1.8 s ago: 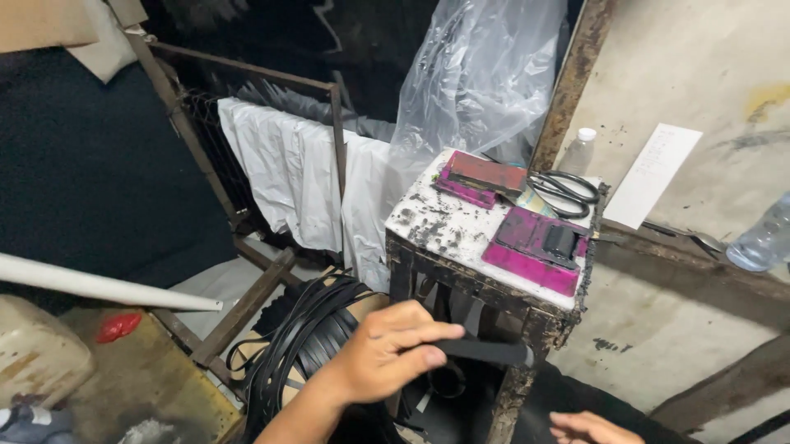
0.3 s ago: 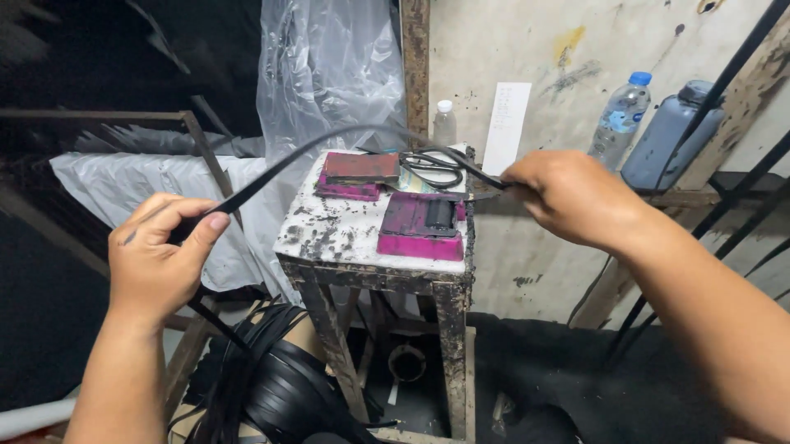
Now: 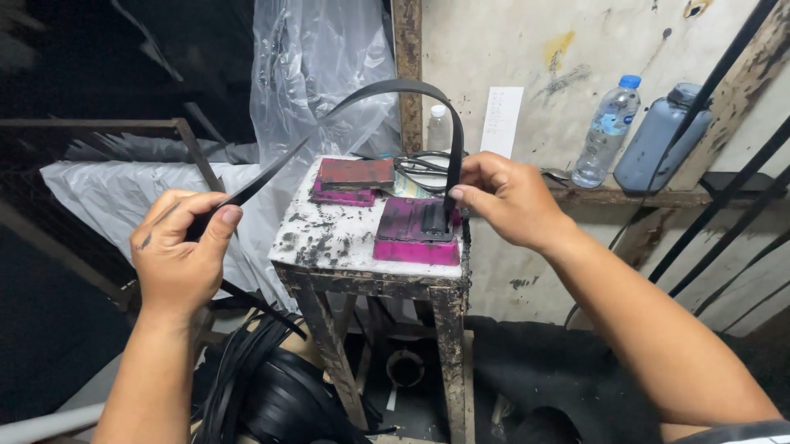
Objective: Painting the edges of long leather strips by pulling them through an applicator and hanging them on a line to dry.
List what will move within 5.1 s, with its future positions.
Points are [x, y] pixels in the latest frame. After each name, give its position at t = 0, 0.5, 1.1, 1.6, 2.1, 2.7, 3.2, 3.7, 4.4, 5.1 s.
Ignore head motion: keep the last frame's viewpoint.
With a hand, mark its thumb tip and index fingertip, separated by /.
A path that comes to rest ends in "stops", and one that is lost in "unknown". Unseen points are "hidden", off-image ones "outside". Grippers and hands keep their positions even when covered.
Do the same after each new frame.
long black leather strip: [323, 120] [337, 127] [335, 127] [313, 110] [301, 114] [262, 122] [268, 178] [295, 206] [296, 204] [301, 203]
left hand: [232, 204]/[227, 199] [244, 199]/[239, 195] [244, 186]/[240, 182] [217, 179]/[211, 174] [203, 176]/[197, 173] [158, 179]/[151, 176] [158, 212]/[157, 206] [243, 213]/[248, 203] [401, 205]/[401, 205] [415, 209]/[415, 205]
right hand: [457, 193]/[456, 178] [438, 199]/[440, 190] [436, 199]/[437, 196] [431, 201]/[437, 199] [435, 203]/[424, 195] [430, 205]/[404, 194] [426, 211]/[412, 208] [420, 211]/[411, 209] [427, 207]/[416, 207] [448, 208]/[437, 209]

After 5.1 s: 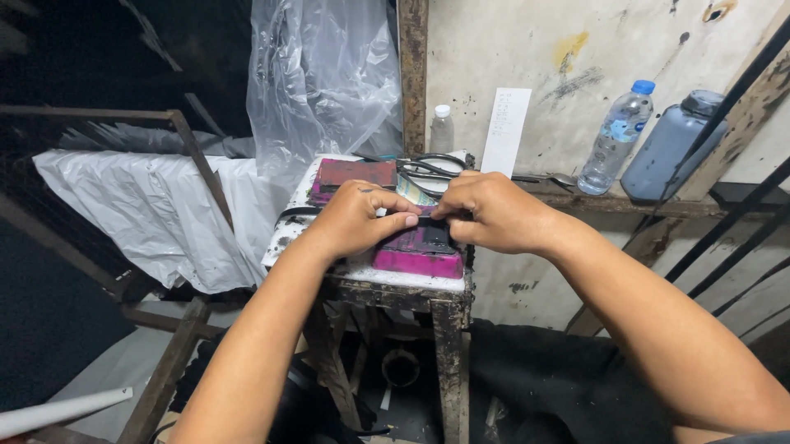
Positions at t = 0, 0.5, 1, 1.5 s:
long black leather strip: [296, 212] [434, 220] [443, 221] [470, 222]
right hand: [452, 221]/[440, 221] [487, 222]/[476, 221] [535, 230]/[525, 227] [601, 242]/[586, 238]

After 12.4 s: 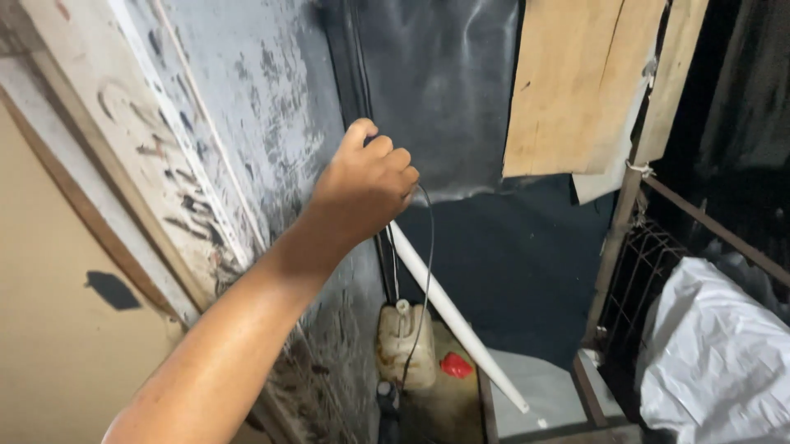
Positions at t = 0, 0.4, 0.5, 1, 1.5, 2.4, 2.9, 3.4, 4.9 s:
long black leather strip: [430, 265] [429, 241] [427, 234] [457, 216] [479, 206] [453, 167] [437, 155] [431, 158] [383, 96]
left hand: [410, 170]/[395, 187] [414, 111]/[405, 123] [409, 102]/[405, 119] [469, 95]/[460, 102] [456, 76]/[438, 78] outside outside outside outside

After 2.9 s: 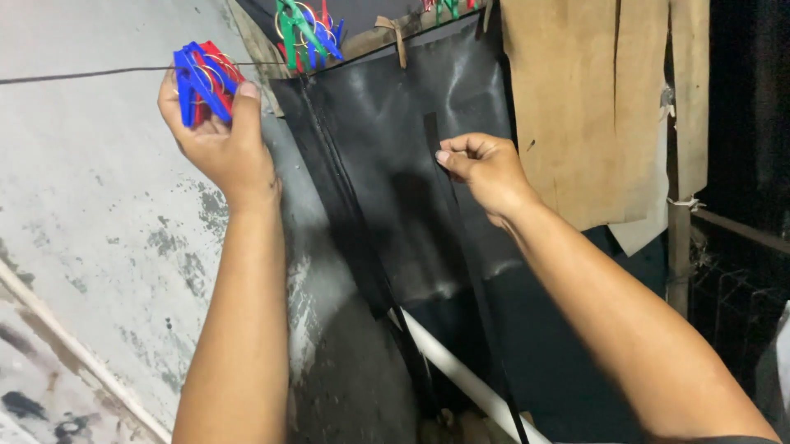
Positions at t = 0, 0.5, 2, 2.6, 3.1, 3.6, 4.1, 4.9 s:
long black leather strip: [475, 277] [469, 284] [373, 227] [369, 230] [364, 234] [338, 238] [349, 240] [357, 246]
bunch of blue and red clothespins: [206, 81] [212, 89] [280, 98] stops
red clothespin: hidden hidden [249, 82] [271, 84] [265, 70] [253, 84] [274, 71] [278, 71]
left hand: [247, 85]/[182, 67] [260, 94]/[198, 88] [223, 66]/[237, 68] [243, 50]/[247, 71] [240, 63]/[251, 28] [238, 62]/[236, 60] [264, 61]/[262, 59] [271, 54]/[268, 48]
right hand: [439, 155]/[439, 147] [425, 146]/[423, 141] [350, 144]/[343, 138] [327, 130]/[319, 124] [322, 128]/[313, 122] [336, 164]/[321, 186] [386, 256]/[363, 278] [419, 285]/[399, 321]

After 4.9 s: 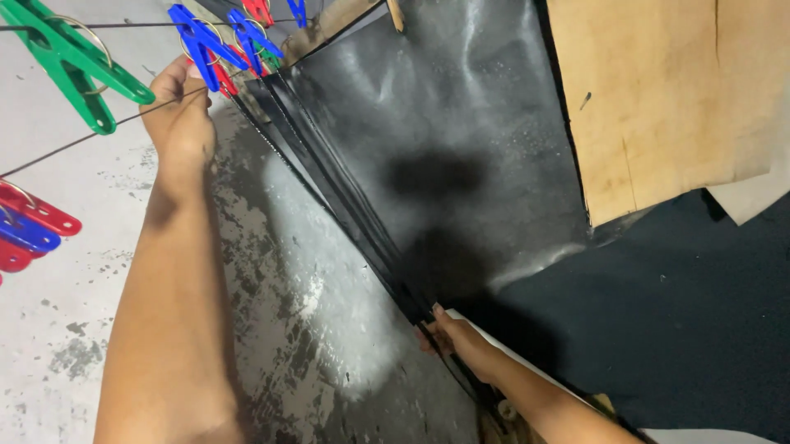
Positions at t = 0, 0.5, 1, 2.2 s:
long black leather strip: [364, 259] [367, 270] [369, 268] [375, 276]
left hand: [202, 60]/[202, 53] [214, 82]/[214, 62] [193, 112]/[205, 108] [244, 170]/[265, 179]
right hand: [435, 303]/[416, 346] [445, 316]/[421, 353] [454, 332]/[436, 358] [452, 345]/[437, 370]

